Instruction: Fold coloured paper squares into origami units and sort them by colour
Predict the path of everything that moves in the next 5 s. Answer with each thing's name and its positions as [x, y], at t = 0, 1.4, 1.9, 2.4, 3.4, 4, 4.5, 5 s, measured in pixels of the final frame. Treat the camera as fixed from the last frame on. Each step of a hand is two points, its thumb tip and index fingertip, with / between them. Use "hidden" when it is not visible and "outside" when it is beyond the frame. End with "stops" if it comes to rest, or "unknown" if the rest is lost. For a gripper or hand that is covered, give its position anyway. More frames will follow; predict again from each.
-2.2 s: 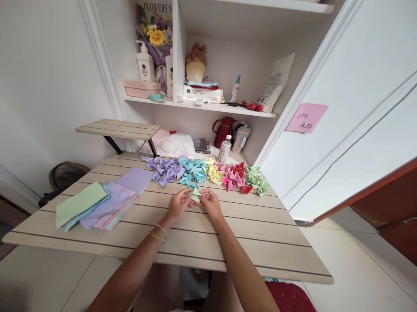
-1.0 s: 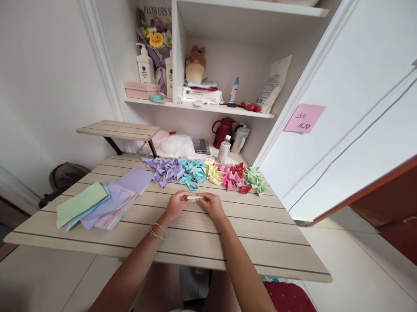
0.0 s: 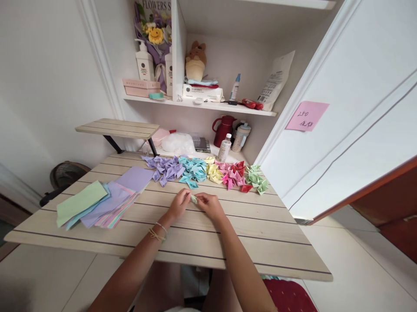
light green paper square: [81, 201] [81, 201] [81, 201] [81, 201] [81, 201] [81, 201] [90, 199] [198, 197]
left hand: [192, 196]/[193, 197] [194, 200]/[195, 201] [190, 193]/[189, 191] [191, 194]/[189, 194] [178, 192]/[178, 188] [95, 210]/[92, 209] [103, 206]/[94, 205] [186, 187]/[185, 185]
right hand: [198, 201]/[194, 198] [197, 200]/[195, 198] [197, 197]/[196, 198] [196, 197]/[196, 193] [254, 201]/[256, 191] [191, 199]/[187, 193] [192, 202]/[189, 200] [204, 197]/[198, 194]

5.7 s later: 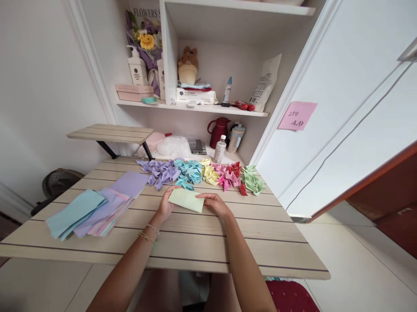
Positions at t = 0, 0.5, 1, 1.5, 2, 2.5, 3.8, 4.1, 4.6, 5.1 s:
light green paper square: [187, 200] [188, 191] [181, 189] [184, 190] [187, 196] [187, 192] [188, 210] [191, 208] [184, 204] [187, 205]
left hand: [174, 191]/[177, 188] [177, 191]/[175, 191] [184, 196]/[185, 197] [187, 200]/[186, 197] [185, 199]/[185, 192] [185, 197]/[182, 191] [187, 200]/[189, 197] [186, 197]/[190, 200] [183, 196]/[182, 194] [185, 201]/[186, 200]
right hand: [203, 202]/[198, 198] [203, 193]/[204, 194] [189, 205]/[188, 200] [196, 197]/[197, 194] [191, 206]/[190, 194] [195, 197]/[196, 188] [193, 205]/[187, 197] [192, 202]/[189, 200] [192, 206]/[189, 203] [193, 201]/[193, 202]

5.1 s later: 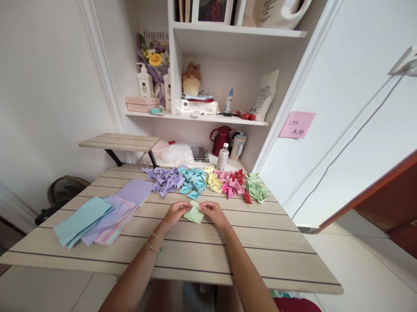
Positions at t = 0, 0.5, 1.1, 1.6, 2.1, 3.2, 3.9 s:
left hand: [191, 209]/[191, 208] [191, 207]/[189, 204] [192, 208]/[192, 204] [189, 204]/[190, 199] [191, 208]/[190, 205] [191, 209]/[188, 201] [191, 208]/[191, 199]
right hand: [199, 209]/[199, 210] [199, 207]/[200, 205] [199, 207]/[199, 205] [197, 212]/[196, 200] [201, 205]/[201, 209] [197, 211]/[195, 208] [197, 211]/[197, 204]

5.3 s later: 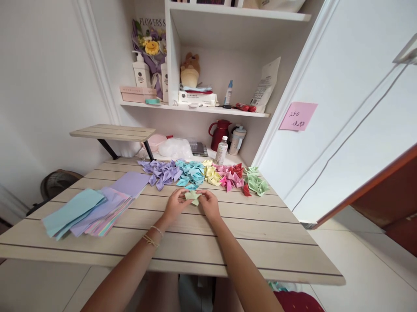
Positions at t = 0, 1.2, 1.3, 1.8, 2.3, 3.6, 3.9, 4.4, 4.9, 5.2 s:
left hand: [192, 200]/[190, 191] [195, 206]/[194, 204] [194, 205]/[192, 200] [192, 202]/[191, 197] [190, 200]/[190, 195] [190, 198]/[190, 193] [191, 200]/[190, 197] [192, 200]/[193, 199] [191, 202]/[192, 193] [193, 202]/[193, 196]
right hand: [198, 196]/[196, 194] [198, 197]/[197, 194] [197, 199]/[195, 195] [196, 200]/[194, 195] [195, 202]/[194, 197] [192, 206]/[193, 197] [195, 199]/[194, 196] [194, 201]/[192, 197] [197, 201]/[193, 193] [198, 200]/[197, 195]

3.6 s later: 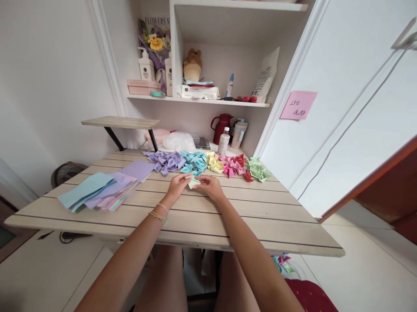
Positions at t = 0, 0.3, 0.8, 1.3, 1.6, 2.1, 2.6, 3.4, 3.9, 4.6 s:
left hand: [193, 180]/[193, 176] [194, 182]/[193, 180] [195, 182]/[196, 182] [194, 184]/[195, 177] [196, 183]/[196, 179] [196, 184]/[196, 182] [194, 183]/[195, 184] [192, 177]/[193, 175] [194, 180]/[191, 179] [187, 173]/[187, 174]

